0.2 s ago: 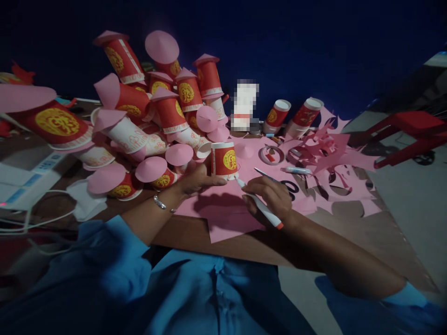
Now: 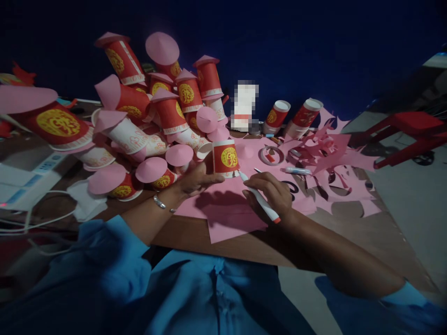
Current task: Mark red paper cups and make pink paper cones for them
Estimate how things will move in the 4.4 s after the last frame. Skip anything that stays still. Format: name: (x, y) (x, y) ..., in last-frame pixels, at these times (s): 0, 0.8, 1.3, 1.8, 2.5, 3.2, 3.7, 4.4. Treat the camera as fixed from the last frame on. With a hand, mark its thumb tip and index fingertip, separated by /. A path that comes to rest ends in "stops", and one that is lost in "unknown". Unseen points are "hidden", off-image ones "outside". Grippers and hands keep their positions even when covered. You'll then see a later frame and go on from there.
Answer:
white marker with red end: (259, 196) (255, 207) (254, 206) (259, 203) (256, 206) (259, 188) (252, 197) (255, 205)
left hand: (229, 179)/(231, 150) (229, 185)/(232, 157) (230, 186)/(231, 160) (229, 187)/(232, 158) (229, 187)/(231, 158) (226, 179)/(230, 149) (228, 182)/(230, 157) (230, 185)/(233, 163)
right hand: (245, 190)/(243, 186) (238, 197)/(236, 196) (239, 194)/(236, 196) (243, 190)/(241, 193) (242, 193)/(238, 197) (245, 184)/(242, 176) (238, 194)/(235, 183) (239, 195)/(239, 195)

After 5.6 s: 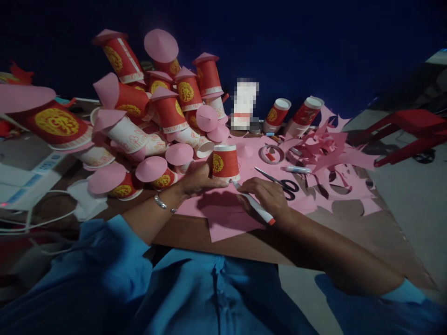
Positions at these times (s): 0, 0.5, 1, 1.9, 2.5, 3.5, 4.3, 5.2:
white marker with red end: (254, 204) (256, 205) (254, 207) (258, 207) (256, 206) (260, 186) (258, 202) (252, 206)
left hand: (230, 185)/(233, 164) (231, 186)/(233, 162) (231, 188)/(231, 163) (231, 186)/(231, 164) (232, 187)/(231, 164) (227, 179)/(230, 150) (230, 182)/(229, 152) (232, 187)/(231, 159)
right hand: (239, 193)/(236, 194) (239, 195)/(239, 198) (239, 195)/(236, 198) (244, 193)/(242, 200) (244, 194)/(241, 200) (246, 183)/(244, 174) (238, 196)/(242, 191) (236, 196)/(237, 197)

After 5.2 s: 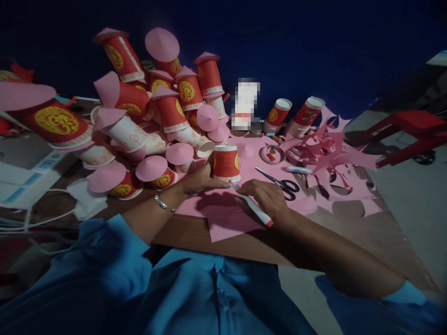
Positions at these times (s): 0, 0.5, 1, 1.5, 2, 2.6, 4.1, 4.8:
white marker with red end: (253, 206) (258, 203) (257, 205) (261, 205) (256, 194) (256, 204) stops
right hand: (237, 196)/(237, 197) (242, 193)/(240, 196) (241, 192)/(240, 195) (243, 194)/(243, 196) (242, 190)/(240, 180) (239, 195)/(239, 194) stops

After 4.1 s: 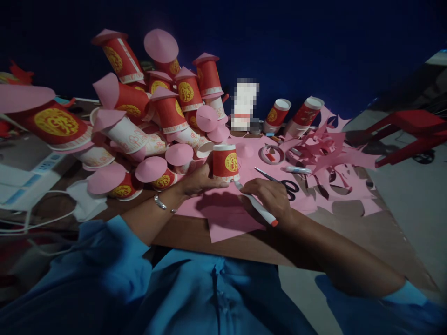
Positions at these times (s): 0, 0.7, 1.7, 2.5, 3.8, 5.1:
white marker with red end: (256, 205) (258, 203) (259, 205) (261, 203) (257, 187) (256, 205)
right hand: (241, 193)/(240, 196) (242, 193)/(242, 196) (241, 196)/(242, 198) (244, 192)/(243, 197) (245, 183)/(242, 179) (241, 196)/(240, 198)

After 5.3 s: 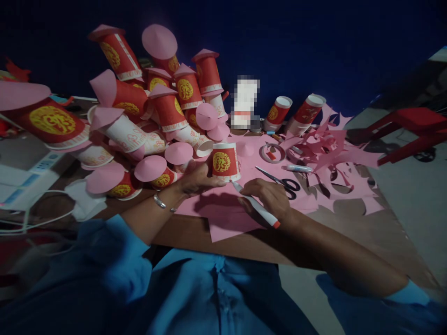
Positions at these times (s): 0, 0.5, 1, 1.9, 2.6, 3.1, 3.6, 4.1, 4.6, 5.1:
white marker with red end: (256, 205) (258, 203) (256, 207) (257, 208) (253, 192) (257, 205) (254, 207) (253, 205) (252, 207) (251, 208)
left hand: (227, 185)/(234, 160) (227, 185)/(233, 159) (228, 185)/(232, 160) (228, 186)/(233, 161) (227, 182)/(233, 152) (228, 181)/(231, 153) (227, 180)/(230, 151) (226, 179)/(231, 150) (228, 183)/(232, 155) (226, 182)/(234, 162)
right hand: (239, 195)/(239, 197) (242, 193)/(241, 195) (241, 195)/(239, 198) (241, 198)/(240, 200) (245, 190)/(236, 184) (242, 198)/(239, 191) (241, 199)/(239, 196) (240, 197)/(237, 193) (240, 201)/(237, 195) (239, 201)/(234, 197)

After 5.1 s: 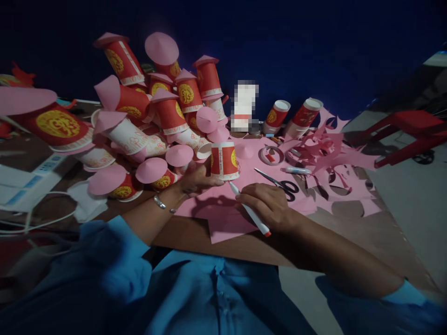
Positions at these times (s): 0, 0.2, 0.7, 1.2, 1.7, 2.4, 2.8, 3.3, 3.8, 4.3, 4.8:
white marker with red end: (250, 209) (250, 209) (254, 186) (257, 178) (256, 180) (253, 184) (252, 186) (254, 182) stops
right hand: (238, 203)/(233, 198) (239, 202)/(233, 199) (245, 190)/(238, 182) (248, 180)/(243, 176) (248, 178)/(244, 178) (245, 182)/(238, 181) (244, 184)/(235, 180) (246, 183)/(238, 177) (246, 182)/(238, 176) stops

